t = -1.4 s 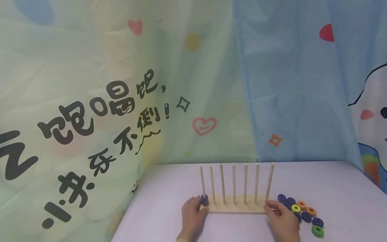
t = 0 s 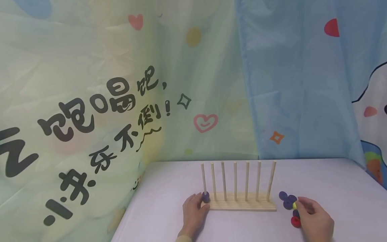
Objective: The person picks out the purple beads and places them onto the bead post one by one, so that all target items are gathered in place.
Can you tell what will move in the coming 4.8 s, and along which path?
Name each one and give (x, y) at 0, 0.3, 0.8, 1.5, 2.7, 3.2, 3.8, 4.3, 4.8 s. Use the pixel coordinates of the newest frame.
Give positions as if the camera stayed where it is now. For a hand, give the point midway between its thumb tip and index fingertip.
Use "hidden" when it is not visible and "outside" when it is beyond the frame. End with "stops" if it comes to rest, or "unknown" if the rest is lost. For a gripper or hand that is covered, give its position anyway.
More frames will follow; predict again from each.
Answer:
purple wooden bead: (319, 219) (319, 219) (319, 219) (319, 219) (327, 219) (328, 219) (318, 210) (307, 203) (295, 203)
right hand: (303, 198) (309, 199) (315, 204) (329, 215) (328, 218) (331, 218) (320, 208) (307, 202) (295, 199)

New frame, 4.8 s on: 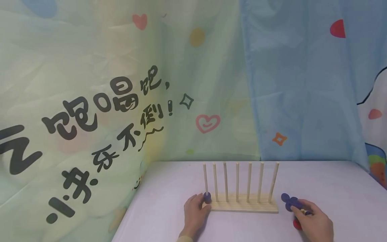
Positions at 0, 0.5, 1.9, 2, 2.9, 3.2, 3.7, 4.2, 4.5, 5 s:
purple wooden bead: (298, 205) (283, 204) (255, 212) (251, 212) (238, 219) (235, 221) (234, 219) (232, 209) (229, 201) (224, 190)
right hand: (297, 201) (283, 201) (256, 209) (252, 210) (240, 216) (238, 217) (235, 216) (234, 205) (231, 197) (226, 187)

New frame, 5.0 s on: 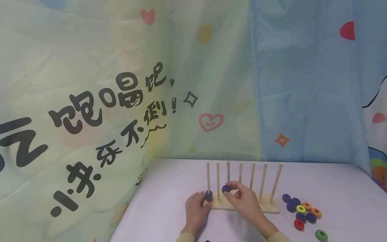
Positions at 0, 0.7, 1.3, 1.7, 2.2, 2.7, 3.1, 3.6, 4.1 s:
purple wooden bead: (226, 189) (220, 179) (218, 167) (214, 163) (212, 162) (209, 163) (209, 165) (209, 167) (210, 192)
right hand: (228, 186) (223, 177) (221, 166) (217, 162) (215, 160) (212, 162) stops

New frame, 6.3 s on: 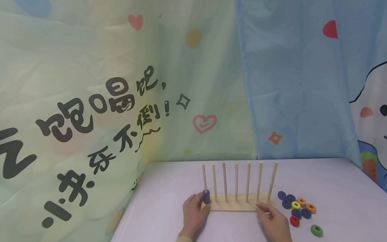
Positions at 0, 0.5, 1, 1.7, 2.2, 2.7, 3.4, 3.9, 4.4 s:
purple wooden bead: (306, 213) (306, 213) (306, 213) (306, 213) (306, 213) (306, 213) (307, 208) (291, 204) (276, 206)
right hand: (259, 204) (269, 203) (281, 200) (304, 201) (310, 204) (309, 209) (308, 206) (293, 201) (278, 202)

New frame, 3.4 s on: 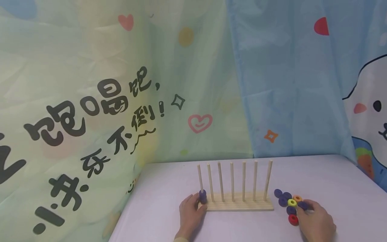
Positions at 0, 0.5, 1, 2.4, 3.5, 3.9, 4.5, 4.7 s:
purple wooden bead: (303, 206) (287, 201) (272, 204) (251, 212) (242, 216) (238, 219) (231, 219) (229, 219)
right hand: (304, 203) (289, 198) (274, 200) (252, 209) (244, 214) (240, 217) (234, 217) (231, 216)

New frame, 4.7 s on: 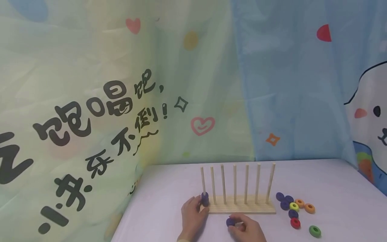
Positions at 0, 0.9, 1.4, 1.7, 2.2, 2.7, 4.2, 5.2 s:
purple wooden bead: (230, 222) (223, 199) (217, 191) (213, 183) (208, 176) (206, 164) (205, 192) (205, 192)
right hand: (233, 219) (225, 198) (219, 188) (216, 181) (211, 174) (209, 163) (208, 167) (210, 183)

